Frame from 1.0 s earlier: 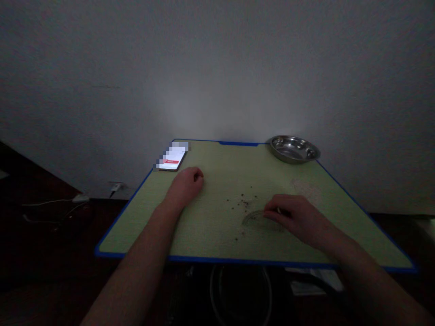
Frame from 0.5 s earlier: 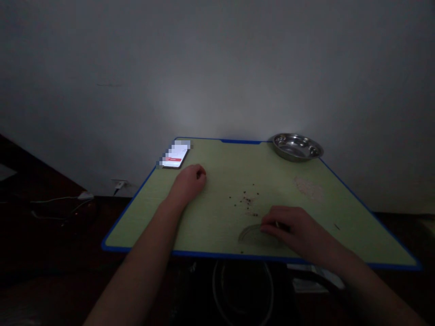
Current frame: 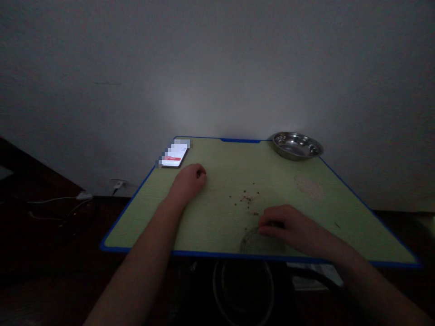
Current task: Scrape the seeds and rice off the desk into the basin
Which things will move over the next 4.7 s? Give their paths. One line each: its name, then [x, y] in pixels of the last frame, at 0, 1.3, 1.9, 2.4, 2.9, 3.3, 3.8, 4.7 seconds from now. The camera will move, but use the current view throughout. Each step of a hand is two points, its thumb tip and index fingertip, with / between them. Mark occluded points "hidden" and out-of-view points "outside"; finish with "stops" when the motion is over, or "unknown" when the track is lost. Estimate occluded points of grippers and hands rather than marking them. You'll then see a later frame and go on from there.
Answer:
clear plastic protractor: [261, 243] [265, 232] [264, 224] [265, 231] [257, 226] [247, 236] [259, 243] [236, 182]
right hand: [258, 230]/[263, 239] [266, 219]/[268, 226] [264, 212]/[265, 220] [264, 218]/[264, 225] [257, 215]/[258, 222] [245, 222]/[248, 228] [258, 227]/[262, 235] [240, 180]/[235, 177]

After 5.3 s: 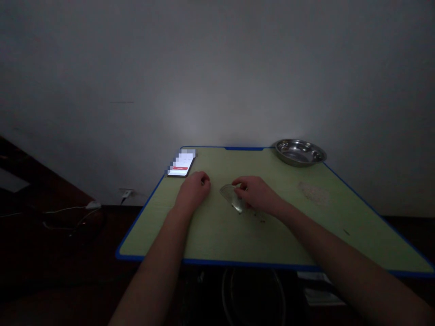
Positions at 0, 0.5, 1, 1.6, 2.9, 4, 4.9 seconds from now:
clear plastic protractor: [233, 197] [223, 194] [227, 201] [225, 208] [229, 259] [261, 242] [271, 172]
scattered seeds and rice: [254, 214] [249, 213] [249, 213] [241, 219] [260, 198] stops
right hand: [237, 189]/[231, 186] [228, 191]/[222, 188] [232, 194]/[227, 193] [228, 200]/[222, 200] [225, 242]/[221, 243] [265, 232]/[260, 237] [275, 168]/[274, 172]

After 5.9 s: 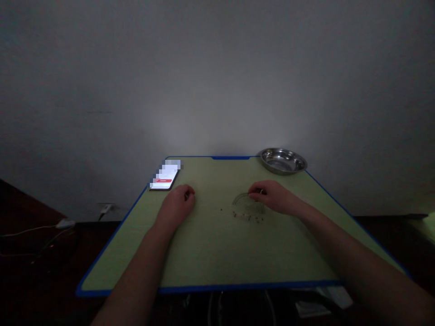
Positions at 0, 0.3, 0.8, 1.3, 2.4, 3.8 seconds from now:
clear plastic protractor: [247, 204] [265, 194] [264, 212] [248, 217] [267, 193] [248, 191]
right hand: [250, 196]/[248, 199] [268, 189]/[268, 193] [270, 206]/[270, 207] [254, 213]/[248, 209] [273, 185]/[267, 183] [251, 185]/[250, 186]

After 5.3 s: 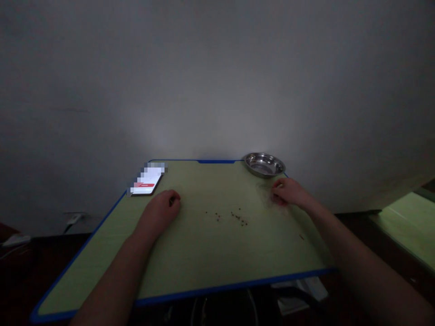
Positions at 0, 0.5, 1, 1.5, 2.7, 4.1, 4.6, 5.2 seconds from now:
clear plastic protractor: [268, 195] [262, 193] [247, 201] [248, 236] [263, 265] [267, 255] [270, 266] [272, 271]
scattered seeds and rice: [236, 217] [236, 217] [236, 217] [238, 242] [234, 240] stops
right hand: [273, 192]/[272, 191] [266, 192]/[263, 189] [252, 195]/[247, 196] [249, 226]/[244, 228] [259, 252]/[256, 260] [265, 241]/[262, 249] [271, 253]/[267, 260] [267, 252]/[262, 256]

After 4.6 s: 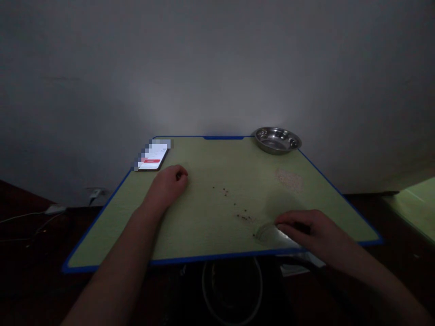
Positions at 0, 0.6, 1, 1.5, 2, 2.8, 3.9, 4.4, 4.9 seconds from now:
clear plastic protractor: [277, 237] [279, 242] [277, 245] [271, 240] [273, 224] [264, 215] [279, 192] [292, 181] [270, 196]
right hand: [279, 226]/[274, 232] [275, 225]/[268, 229] [274, 232]/[266, 236] [279, 236]/[273, 239] [281, 217]/[274, 215] [272, 207]/[266, 207] [287, 186]/[283, 189] [299, 176]/[297, 179] [277, 189]/[275, 194]

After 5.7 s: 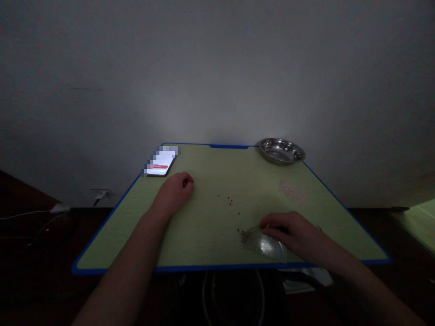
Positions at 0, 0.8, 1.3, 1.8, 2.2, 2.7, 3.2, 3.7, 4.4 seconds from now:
clear plastic protractor: [264, 243] [277, 209] [274, 244] [264, 248] [261, 234] [258, 233] [252, 243] [254, 250] [223, 234]
scattered seeds and rice: [241, 231] [240, 209] stops
right hand: [265, 228]/[260, 234] [280, 199]/[276, 202] [275, 230]/[269, 235] [269, 238]/[265, 244] [262, 220]/[257, 224] [257, 220]/[252, 223] [252, 228]/[247, 234] [253, 235]/[251, 242] [231, 227]/[228, 230]

